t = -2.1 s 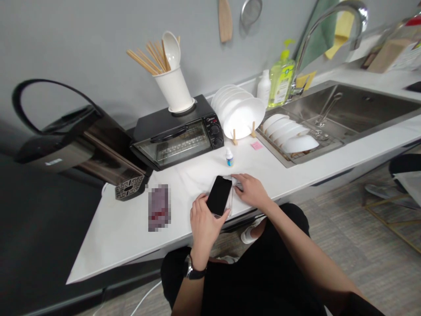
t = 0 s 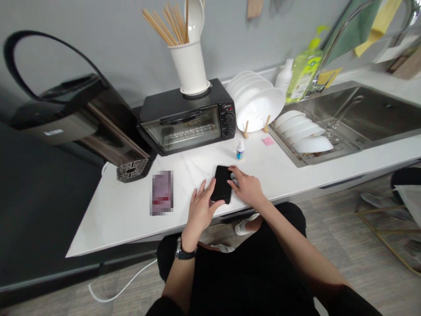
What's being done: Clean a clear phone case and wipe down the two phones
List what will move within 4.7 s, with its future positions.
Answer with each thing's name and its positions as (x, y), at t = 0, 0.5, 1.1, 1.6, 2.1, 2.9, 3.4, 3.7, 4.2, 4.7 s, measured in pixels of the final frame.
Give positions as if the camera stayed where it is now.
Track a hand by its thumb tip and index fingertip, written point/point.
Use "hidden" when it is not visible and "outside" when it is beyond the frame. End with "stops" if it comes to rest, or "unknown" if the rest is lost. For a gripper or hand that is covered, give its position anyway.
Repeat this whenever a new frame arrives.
black smartphone: (222, 184) (224, 194) (219, 194) (218, 192) (219, 189) (222, 187) (220, 187) (220, 187) (209, 167) (209, 167)
white cleaning wipe: (234, 178) (247, 179) (216, 189) (221, 182) (225, 184) (210, 187) (207, 183) (237, 188) (242, 185) (221, 195)
left hand: (220, 200)/(218, 178) (218, 208)/(207, 184) (216, 205)/(202, 180) (219, 206)/(202, 178) (219, 206)/(202, 178) (213, 207)/(200, 180) (213, 207)/(199, 179) (220, 203)/(204, 179) (235, 189)/(233, 172) (214, 189)/(212, 192)
right hand: (230, 180)/(229, 169) (241, 170)/(241, 171) (216, 203)/(206, 185) (221, 197)/(214, 177) (224, 199)/(218, 179) (207, 212)/(203, 187) (209, 204)/(206, 183) (240, 194)/(234, 192) (251, 183)/(242, 184) (221, 185)/(222, 188)

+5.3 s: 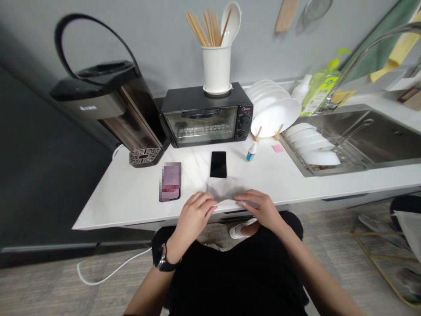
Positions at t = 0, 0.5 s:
left hand: (217, 205)/(221, 207) (212, 187)/(213, 178)
right hand: (240, 202)/(233, 199) (235, 185)/(231, 175)

